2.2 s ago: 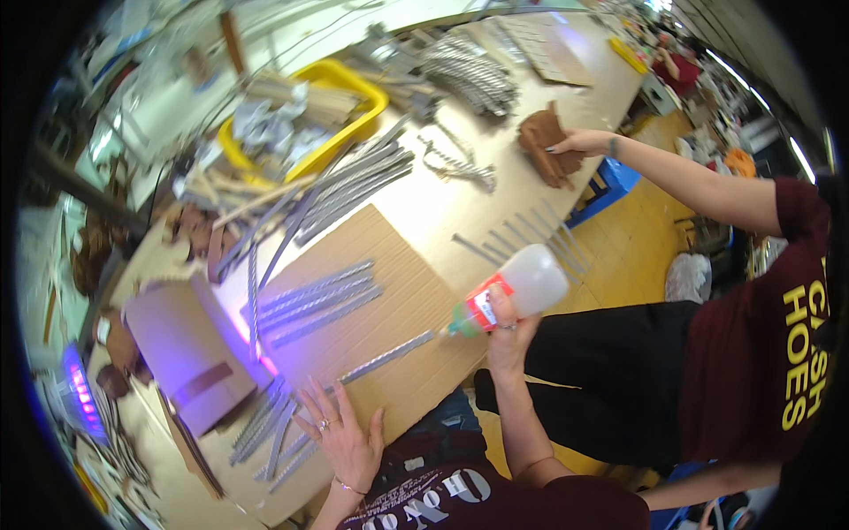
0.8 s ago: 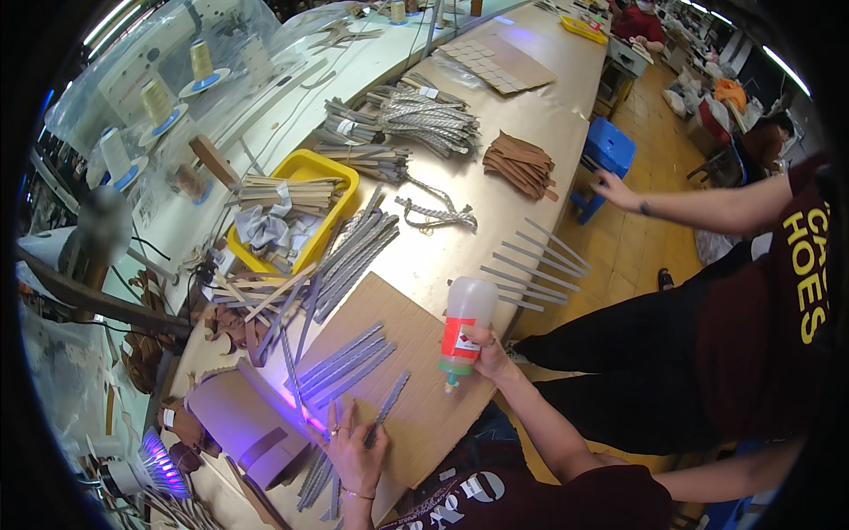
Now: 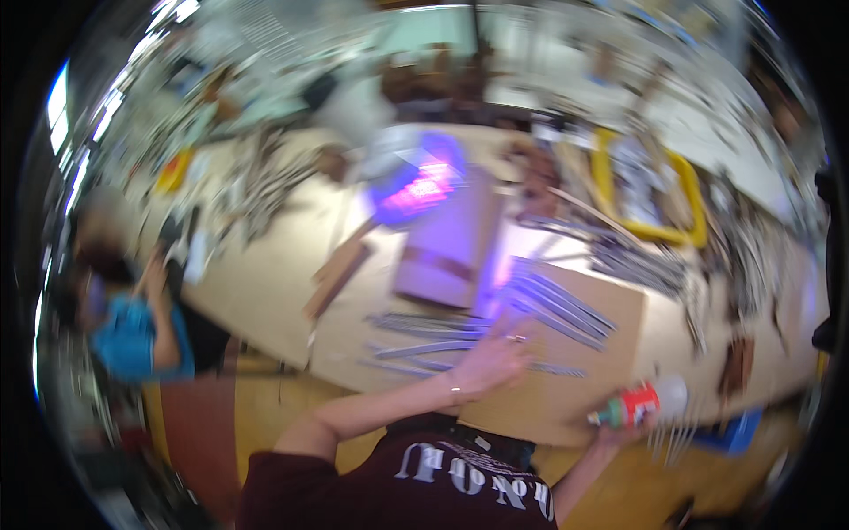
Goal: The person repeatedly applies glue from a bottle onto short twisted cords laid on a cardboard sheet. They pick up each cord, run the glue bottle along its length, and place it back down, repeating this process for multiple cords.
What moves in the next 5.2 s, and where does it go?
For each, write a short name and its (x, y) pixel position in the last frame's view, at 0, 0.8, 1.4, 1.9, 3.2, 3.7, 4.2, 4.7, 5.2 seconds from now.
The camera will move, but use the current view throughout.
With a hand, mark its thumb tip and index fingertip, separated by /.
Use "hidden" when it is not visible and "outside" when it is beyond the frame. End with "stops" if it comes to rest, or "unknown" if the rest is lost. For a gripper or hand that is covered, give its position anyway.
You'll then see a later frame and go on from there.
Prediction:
glue bottle with red label: (643, 403) (640, 371) (637, 435) (598, 428) (573, 396) (575, 397) (615, 420) (636, 417) (615, 364)
left hand: (518, 374)/(528, 355) outside outside (572, 424)/(582, 392) (585, 372)/(592, 375) (587, 371)/(594, 377) (620, 427)/(621, 402) (519, 376)/(530, 347) (515, 377)/(524, 366)
right hand: (654, 412)/(649, 385) (646, 381)/(614, 328) (650, 464)/(628, 392) (615, 435)/(621, 386) (735, 371)/(737, 369) (739, 369)/(735, 368) (633, 455)/(667, 408) (629, 432)/(643, 396) (586, 351)/(629, 351)

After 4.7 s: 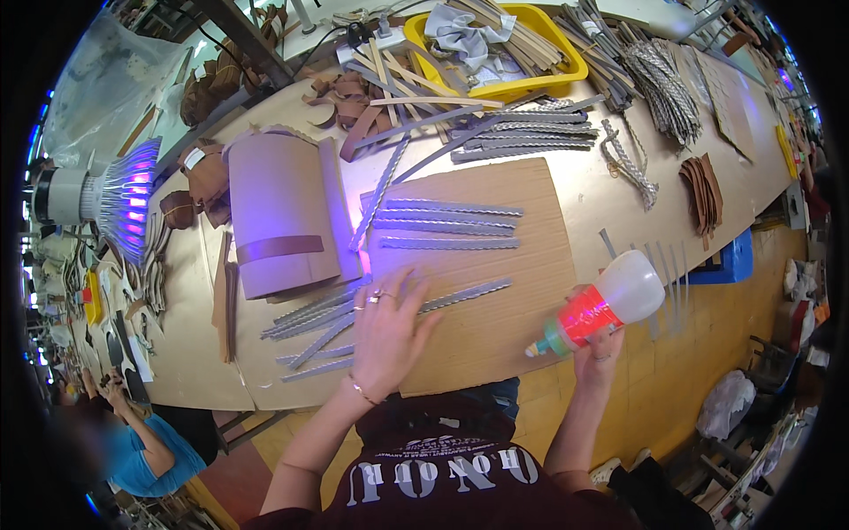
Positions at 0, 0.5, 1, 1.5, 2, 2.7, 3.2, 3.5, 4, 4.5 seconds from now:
glue bottle with red label: (604, 305) (539, 255) (557, 255) (623, 280) (604, 272) (600, 276) (650, 317) (637, 310) (617, 298) (624, 307)
short silver twisted cord: (448, 299) (448, 304) (458, 304) (470, 267) (449, 263) stops
left hand: (437, 317)/(430, 281) (437, 320)/(439, 303) (442, 323)/(445, 307) (446, 294)/(458, 276) (449, 181)/(447, 168) (509, 147)/(503, 138) (454, 331)/(451, 308) (521, 366)/(519, 311) (526, 366)/(520, 310) (531, 363)/(523, 308)
right hand: (599, 330)/(602, 275) (492, 257)/(552, 232) (586, 250)/(547, 225) (665, 287)/(614, 243) (642, 275)/(593, 241) (634, 278)/(588, 240) (665, 331)/(654, 292) (611, 302)/(638, 290) (573, 286)/(602, 283) (586, 287)/(605, 287)

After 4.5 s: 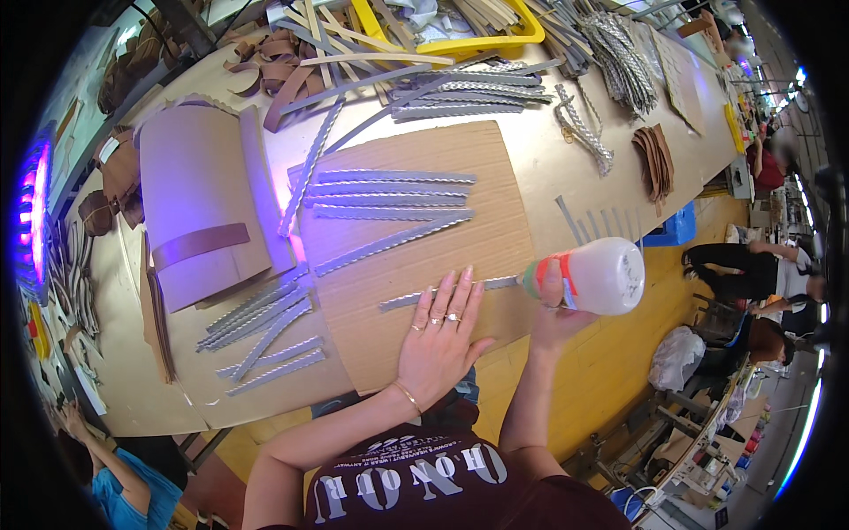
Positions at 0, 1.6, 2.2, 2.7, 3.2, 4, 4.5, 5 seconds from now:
glue bottle with red label: (590, 277) (447, 307) (565, 281) (584, 295) (485, 282) (627, 283) (618, 267) (622, 279)
short silver twisted cord: (447, 291) hidden (417, 301) (434, 297) (397, 306) (428, 283) (400, 177) (400, 177)
left hand: (491, 341)/(477, 283) (424, 361)/(384, 309) (421, 356)/(378, 305) (411, 356)/(373, 304) (419, 352)/(378, 303) (415, 290)/(405, 270) (349, 184)/(324, 167) (296, 171)/(288, 160)
right hand: (549, 259)/(567, 257) (392, 330)/(389, 301) (523, 263)/(550, 257) (526, 276)/(544, 271) (421, 287)/(440, 276) (615, 271)/(626, 267) (605, 255)/(610, 251) (615, 267)/(617, 263)

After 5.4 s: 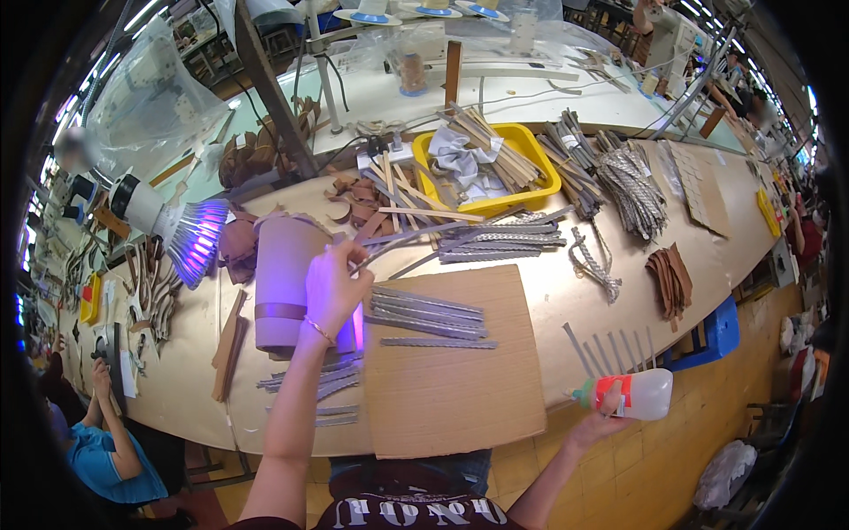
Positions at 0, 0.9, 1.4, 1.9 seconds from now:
glue bottle with red label: (629, 395) (632, 400) (628, 400) (582, 368)
short silver twisted cord: (391, 246) (433, 285) stops
left hand: (367, 273)/(364, 261) (482, 257)/(480, 258) (449, 386)/(460, 368) (491, 435)/(477, 385)
right hand: (620, 383)/(626, 380) (625, 392)/(632, 387) (629, 400)/(624, 387) (554, 359)/(574, 352)

